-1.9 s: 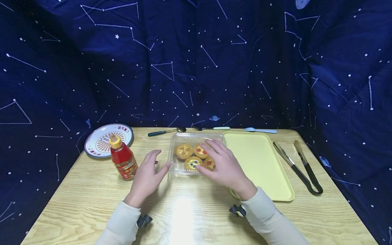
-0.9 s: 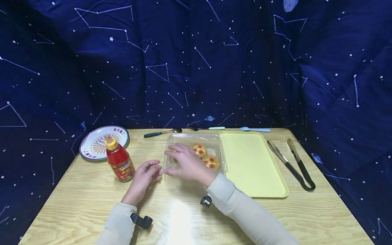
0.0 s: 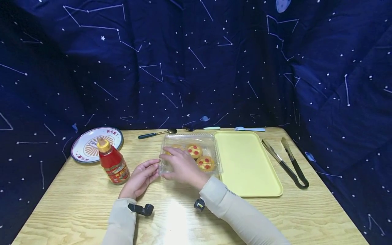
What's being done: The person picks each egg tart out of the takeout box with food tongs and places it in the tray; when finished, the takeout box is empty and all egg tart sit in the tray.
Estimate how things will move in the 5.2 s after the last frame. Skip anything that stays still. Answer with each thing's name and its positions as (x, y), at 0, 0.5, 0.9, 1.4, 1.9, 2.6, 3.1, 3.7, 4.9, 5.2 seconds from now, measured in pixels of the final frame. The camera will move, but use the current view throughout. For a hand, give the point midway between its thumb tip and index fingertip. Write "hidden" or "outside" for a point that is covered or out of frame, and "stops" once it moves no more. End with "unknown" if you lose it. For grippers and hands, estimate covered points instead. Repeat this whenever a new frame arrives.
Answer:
clear plastic takeout box with hinged lid: (190, 155) (190, 155) (190, 154) (190, 154) (189, 153) (190, 153) (189, 152) (189, 152) (189, 150) (188, 146)
right hand: (165, 165) (165, 165) (165, 164) (165, 161) (181, 160) (199, 160) (205, 160) (205, 158) (212, 131) (216, 119)

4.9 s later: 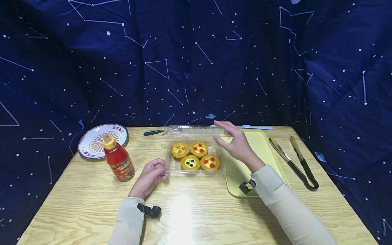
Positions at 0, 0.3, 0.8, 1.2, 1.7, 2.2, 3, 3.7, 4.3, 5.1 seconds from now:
clear plastic takeout box with hinged lid: (195, 148) (194, 145) (194, 140) (195, 137) stops
right hand: (218, 130) (223, 117) (226, 112) (223, 118) (224, 125) (224, 126) (234, 125) (260, 133) (276, 140) (290, 149)

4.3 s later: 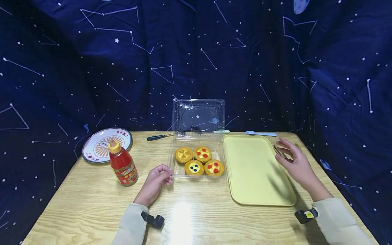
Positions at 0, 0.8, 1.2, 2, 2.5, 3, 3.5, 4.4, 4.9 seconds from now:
metal food tongs with black handles: (301, 172) (301, 172) (301, 172) (302, 171) (302, 170) (304, 167) (302, 162) (279, 151) (261, 153)
right hand: (280, 146) (295, 155) (299, 158) (304, 161) (302, 169) (304, 164) (299, 157) (279, 147) (261, 149)

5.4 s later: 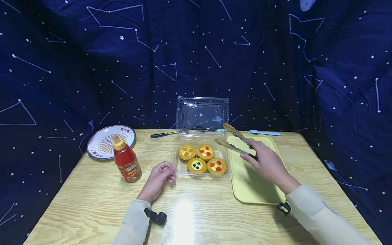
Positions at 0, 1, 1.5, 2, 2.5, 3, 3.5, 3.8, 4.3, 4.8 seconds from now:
metal food tongs with black handles: (249, 150) (219, 149) (214, 151) (212, 151) (210, 152) (209, 153) (210, 151) (212, 148) (218, 146) (232, 146)
egg tart with yellow fruit topping: (187, 152) (187, 152) (187, 152) (187, 152) (187, 152) (187, 151) (187, 148) (187, 145) (191, 140) (203, 138)
right hand: (247, 147) (220, 148) (213, 150) (210, 151) (208, 152) (207, 154) (208, 151) (209, 148) (215, 145) (227, 145)

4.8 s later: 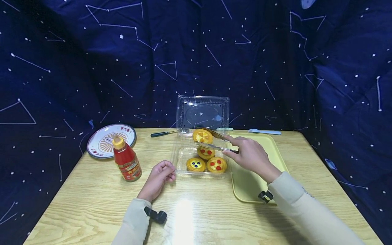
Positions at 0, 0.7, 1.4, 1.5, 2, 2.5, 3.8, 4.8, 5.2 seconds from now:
metal food tongs with black handles: (232, 146) (251, 146) (265, 146) (266, 146) (265, 146) (263, 148) (262, 146) (239, 150) (234, 153)
egg tart with yellow fruit topping: (203, 137) (222, 135) (238, 132) (239, 131) (241, 136) (240, 139) stops
right hand: (227, 144) (247, 144) (262, 142) (263, 142) (262, 144) (261, 146) (259, 142) (235, 149) (232, 152)

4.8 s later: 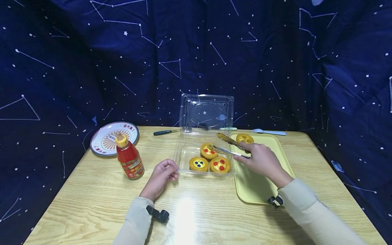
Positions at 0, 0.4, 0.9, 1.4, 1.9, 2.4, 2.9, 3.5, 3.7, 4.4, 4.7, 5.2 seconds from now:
metal food tongs with black handles: (243, 150) (238, 153) (235, 154) (232, 154) (231, 153) (231, 154) (230, 154) (230, 153) (231, 152) (243, 146) (251, 145) (265, 145)
egg tart with red berry topping: (209, 151) (209, 151) (209, 151) (209, 151) (209, 151) (209, 151) (207, 152) (207, 151) (208, 149) (215, 140) (223, 137) (236, 134)
right hand: (239, 149) (236, 152) (233, 153) (231, 154) (230, 153) (230, 153) (229, 154) (228, 153) (229, 153) (240, 146) (247, 144) (259, 142)

